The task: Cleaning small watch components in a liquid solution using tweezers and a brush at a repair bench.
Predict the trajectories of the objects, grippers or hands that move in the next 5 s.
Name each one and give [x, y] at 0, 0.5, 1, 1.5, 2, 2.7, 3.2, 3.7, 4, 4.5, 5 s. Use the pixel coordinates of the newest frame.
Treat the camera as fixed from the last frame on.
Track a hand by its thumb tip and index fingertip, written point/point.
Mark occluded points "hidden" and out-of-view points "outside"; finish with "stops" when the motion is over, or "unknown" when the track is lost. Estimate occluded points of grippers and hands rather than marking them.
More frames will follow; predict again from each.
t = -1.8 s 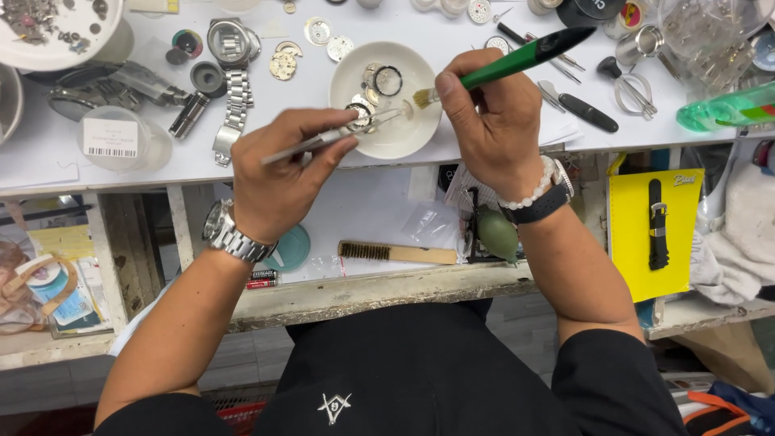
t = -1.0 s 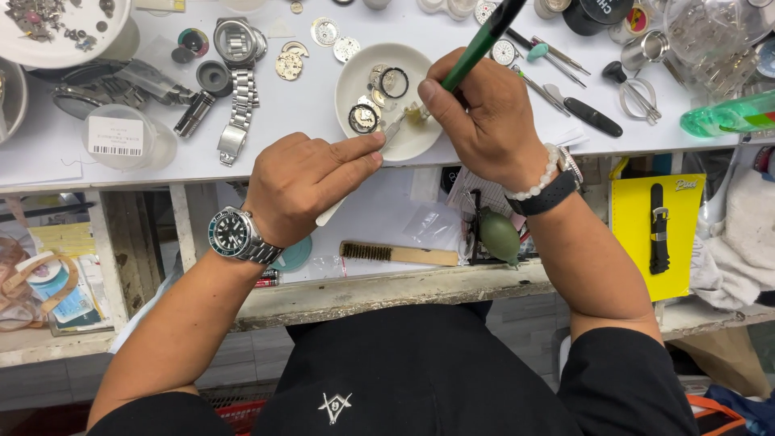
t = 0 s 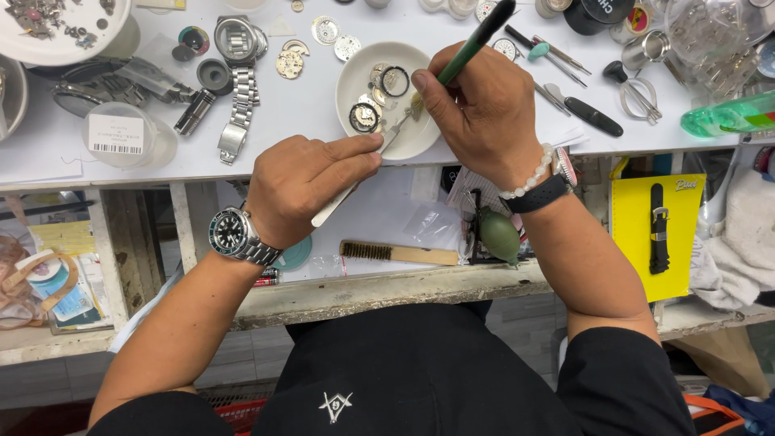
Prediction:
metal tweezers: [360, 171] [357, 170] [355, 168] [356, 166] [354, 149] [311, 129] [339, 132] [343, 133] [346, 135] stops
green-handled brush: [465, 56] [469, 55] [489, 48] [479, 51] [545, 76] [490, 89] [495, 90] [502, 77] [480, 63] stops
left hand: [355, 159]/[374, 154] [354, 154]/[373, 153] [359, 157]/[368, 152] [361, 154]/[371, 149] [361, 130]/[373, 124] [339, 125]/[324, 107] [359, 132]/[351, 116] [364, 130]/[353, 117] [367, 131]/[358, 123] [368, 128]/[364, 123] [368, 132]/[365, 119]
right hand: [421, 70]/[434, 81] [429, 72]/[432, 82] [430, 70]/[433, 75] [431, 72]/[438, 75] [486, 74]/[481, 82] [433, 80]/[436, 81] [441, 82]/[443, 80] [446, 83]/[446, 88] [429, 80]/[435, 84] [429, 79]/[435, 81] [433, 80]/[432, 87]

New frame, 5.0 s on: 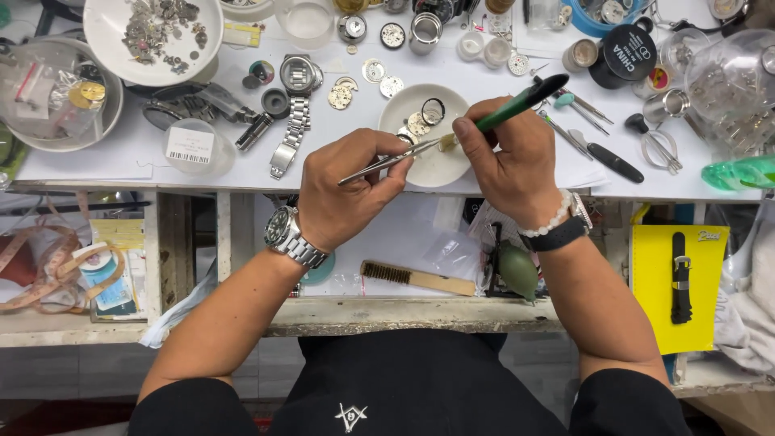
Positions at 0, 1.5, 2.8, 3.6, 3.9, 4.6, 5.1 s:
metal tweezers: [389, 161] [379, 194] [397, 192] [397, 192] [396, 193] [390, 180] [358, 159]
green-handled brush: [506, 111] [490, 112] [492, 92] [486, 91] [485, 98] [511, 87] [537, 97]
left hand: [403, 160]/[403, 148] [380, 187]/[389, 183] [394, 179]/[409, 179] [394, 181]/[409, 179] [398, 180]/[409, 180] [408, 180]/[402, 166] [379, 159]/[367, 145]
right hand: [465, 119]/[464, 125] [445, 124]/[451, 129] [459, 100]/[467, 107] [446, 116]/[453, 119] [446, 118]/[453, 118] [480, 90]/[484, 99] [491, 102]/[493, 110]

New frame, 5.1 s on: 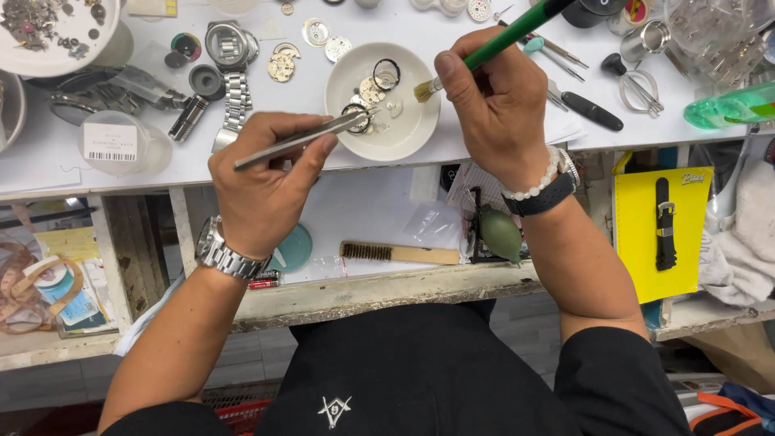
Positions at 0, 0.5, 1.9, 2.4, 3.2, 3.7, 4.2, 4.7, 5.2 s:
metal tweezers: [305, 138] [346, 168] [273, 130] [300, 130] [325, 122] stops
green-handled brush: [496, 46] [458, 49] [503, 78] [510, 71] [456, 63] [459, 57] [451, 60] [447, 64] [460, 59]
black movement spacer ring: [356, 117] [356, 117] [356, 117] [387, 120] [403, 109] stops
left hand: [329, 135]/[313, 122] [347, 158]/[358, 153] [299, 128]/[290, 113] [331, 131]/[321, 111] [346, 118]/[336, 110] stops
right hand: [445, 56]/[450, 67] [413, 65]/[421, 71] [443, 79]/[445, 85] [451, 68]/[451, 70] [415, 80]/[419, 85] [406, 83]/[413, 89] [399, 89]/[407, 94] [406, 80]/[413, 84] [414, 74]/[420, 81]

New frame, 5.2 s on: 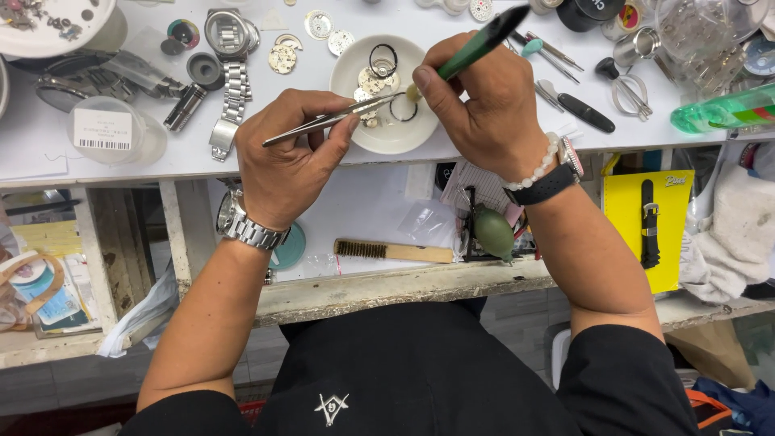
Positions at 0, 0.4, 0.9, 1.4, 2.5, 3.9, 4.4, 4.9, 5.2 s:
metal tweezers: [333, 119] [339, 115] [334, 118] [327, 118] [333, 119] [303, 149] [312, 137] [320, 131] [334, 118]
green-handled brush: [467, 55] [459, 61] [454, 74] [498, 46] [453, 71] [519, 84] [522, 84] [521, 83] [518, 76]
black movement spacer ring: [403, 107] [408, 105] [400, 106] [400, 108] [402, 106] [394, 68] stops
left hand: [351, 115]/[341, 107] [356, 111]/[346, 104] [353, 111]/[343, 103] [350, 114]/[340, 105] [351, 113]/[343, 104] [339, 144]/[326, 122] [344, 139]/[333, 120] [351, 130]/[340, 117] [357, 118]/[350, 107]
right hand: [422, 67]/[426, 75] [419, 74]/[424, 78] [406, 92]/[409, 95] [440, 60]/[445, 66] [405, 95]/[408, 96] [463, 82]/[459, 79] stops

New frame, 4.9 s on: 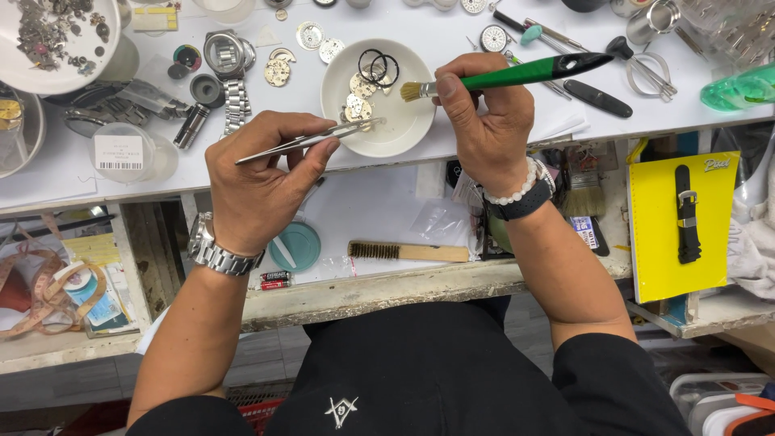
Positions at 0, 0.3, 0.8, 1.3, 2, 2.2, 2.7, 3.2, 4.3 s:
metal tweezers: [305, 140] [319, 127] [322, 130] [323, 130] [322, 130] [323, 128] [311, 161] [329, 179] [353, 177]
green-handled brush: [506, 76] [501, 69] [437, 54] [442, 49] [440, 55] [442, 60] [461, 60] [453, 64] [442, 72]
left hand: [335, 138]/[324, 126] [342, 125]/[333, 115] [344, 125]/[333, 117] [343, 125]/[332, 117] [343, 126]/[332, 119] [343, 124]/[332, 116] [335, 160]/[322, 140] [346, 175]/[344, 170] [351, 162]/[361, 165]
right hand: [447, 79]/[446, 77] [443, 75]/[443, 77] [389, 77]/[401, 80] [397, 78]/[407, 83] [395, 84]/[403, 86] [396, 83]/[405, 86] [409, 74]/[414, 74] [405, 83]/[411, 88] [397, 87]/[400, 91]

